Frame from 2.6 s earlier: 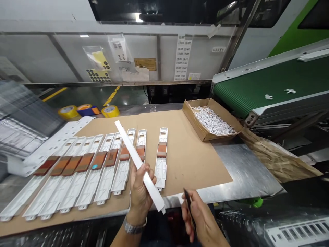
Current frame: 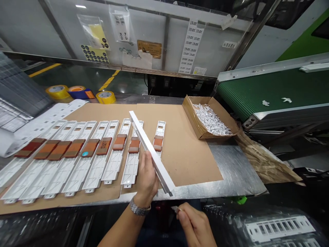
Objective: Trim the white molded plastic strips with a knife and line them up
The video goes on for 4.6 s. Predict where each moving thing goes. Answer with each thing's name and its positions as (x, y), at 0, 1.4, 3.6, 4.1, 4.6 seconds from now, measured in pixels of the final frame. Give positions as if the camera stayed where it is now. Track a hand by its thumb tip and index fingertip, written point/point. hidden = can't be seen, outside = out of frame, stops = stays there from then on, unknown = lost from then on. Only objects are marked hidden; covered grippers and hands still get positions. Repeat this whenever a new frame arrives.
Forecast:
white plastic strip with square hole: (151, 152) (129, 153) (228, 180) (182, 167) (180, 176)
metal utility knife: (178, 211) (179, 188) (293, 175) hidden hidden
left hand: (154, 151)/(153, 148) (156, 161)/(131, 148) unknown
right hand: (179, 211)/(178, 225) (181, 194)/(178, 182) (273, 152)/(253, 155) unknown

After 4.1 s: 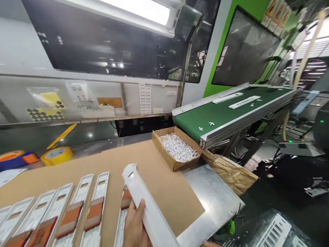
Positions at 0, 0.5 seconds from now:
white plastic strip with square hole: (153, 218) (159, 230)
left hand: (146, 200)/(143, 190) (155, 234)/(150, 216)

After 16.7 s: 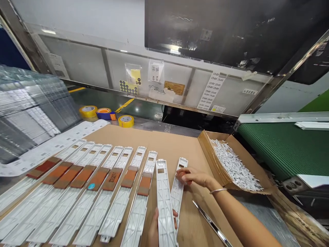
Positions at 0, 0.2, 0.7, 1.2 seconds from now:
white plastic strip with square hole: (166, 209) (168, 213) (169, 225) (170, 224)
red-brown block: (182, 176) (180, 187) (169, 226) outside
left hand: (161, 205)/(176, 214) (162, 207)/(175, 214) (165, 228)/(172, 211) outside/(170, 232)
right hand: (180, 180)/(177, 175) (181, 203)/(175, 174) outside/(165, 203) (171, 215)/(169, 206)

